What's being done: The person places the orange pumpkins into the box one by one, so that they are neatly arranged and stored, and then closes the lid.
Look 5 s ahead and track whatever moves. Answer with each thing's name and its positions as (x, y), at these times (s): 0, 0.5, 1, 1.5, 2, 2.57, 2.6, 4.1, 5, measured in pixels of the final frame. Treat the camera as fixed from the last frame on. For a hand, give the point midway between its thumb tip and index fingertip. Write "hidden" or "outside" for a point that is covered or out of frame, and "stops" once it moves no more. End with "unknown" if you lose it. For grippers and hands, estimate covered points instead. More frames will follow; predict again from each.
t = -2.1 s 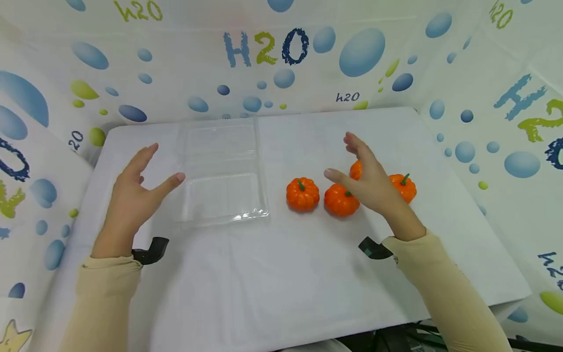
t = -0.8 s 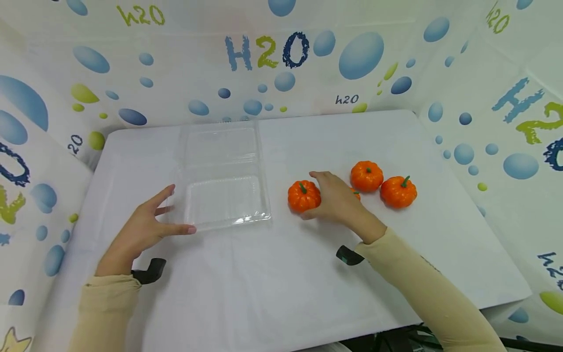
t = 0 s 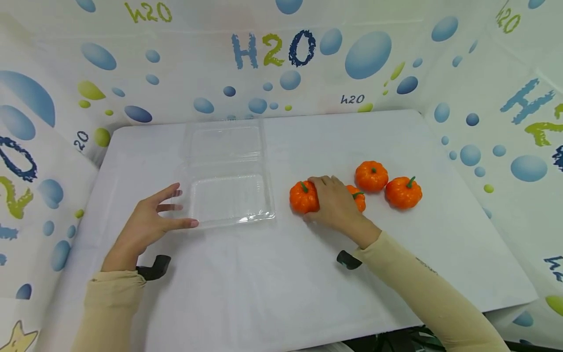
small orange pumpkin: (304, 198) (296, 188) (267, 173) (229, 161) (210, 176) (206, 186) stops
right hand: (301, 198) (289, 188) (268, 171) (231, 157) (208, 173) (204, 182) (203, 182) (206, 182) (257, 157)

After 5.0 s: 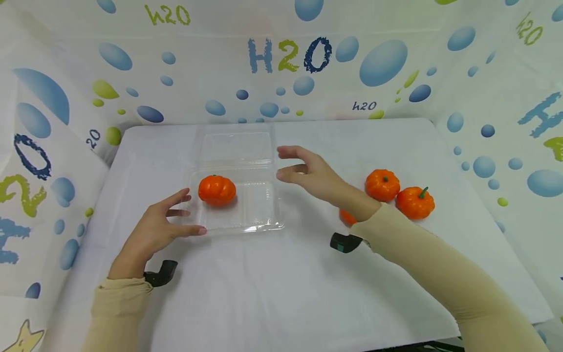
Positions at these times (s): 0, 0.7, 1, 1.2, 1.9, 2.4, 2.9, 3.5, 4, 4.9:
small orange pumpkin: (348, 217) (348, 217) (348, 217) (348, 217) (356, 210) (349, 211) (329, 207) (293, 200) (264, 175) (247, 176)
right hand: (271, 162) (366, 170) (368, 180) (361, 193) (354, 210) (345, 214) (324, 208) (295, 197) (272, 170) (248, 170)

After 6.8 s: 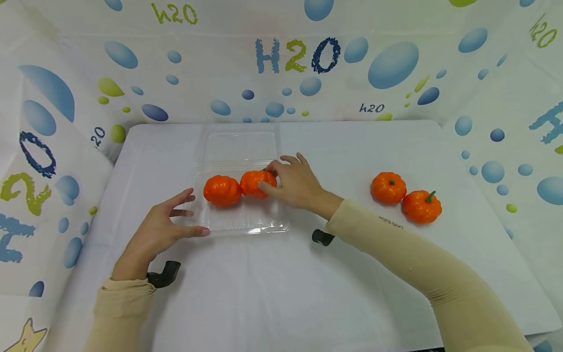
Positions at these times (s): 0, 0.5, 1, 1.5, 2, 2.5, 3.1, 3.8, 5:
small orange pumpkin: (422, 206) (422, 206) (422, 206) (422, 206) (422, 206) (422, 206) (422, 206) (422, 206) (415, 226)
right hand: (258, 178) (257, 182) (257, 181) (266, 174) (308, 179) (365, 179) (426, 176) (421, 205) (412, 225)

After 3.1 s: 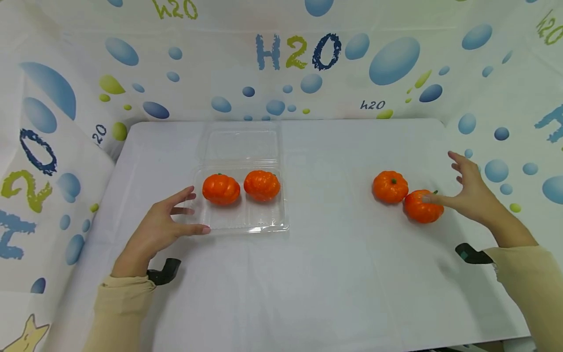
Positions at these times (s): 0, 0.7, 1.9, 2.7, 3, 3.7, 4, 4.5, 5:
small orange pumpkin: (423, 206) (423, 206) (416, 226) (347, 228) (319, 224) (256, 179) (235, 185) (227, 206) (222, 213)
right hand: (428, 175) (423, 204) (413, 225) (346, 222) (317, 215) (262, 171) (243, 178) (231, 199) (226, 207)

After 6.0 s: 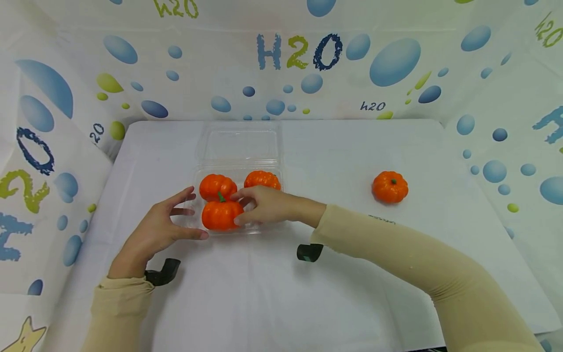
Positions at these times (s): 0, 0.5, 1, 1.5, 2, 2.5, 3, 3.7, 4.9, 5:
small orange pumpkin: (223, 215) (223, 215) (225, 214) (224, 214) (217, 216) (211, 216) stops
right hand: (225, 211) (226, 210) (229, 210) (228, 208) (222, 211) (216, 211) (218, 211) (249, 208) (384, 167) (387, 167)

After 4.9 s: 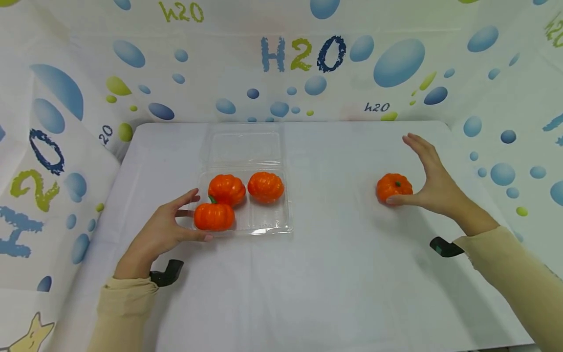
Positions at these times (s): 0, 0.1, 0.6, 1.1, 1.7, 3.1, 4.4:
small orange pumpkin: (394, 189) (394, 189) (394, 189) (394, 189) (394, 190) (318, 205) (272, 204)
right hand: (387, 169) (390, 169) (390, 180) (387, 191) (384, 190) (318, 200) (273, 197)

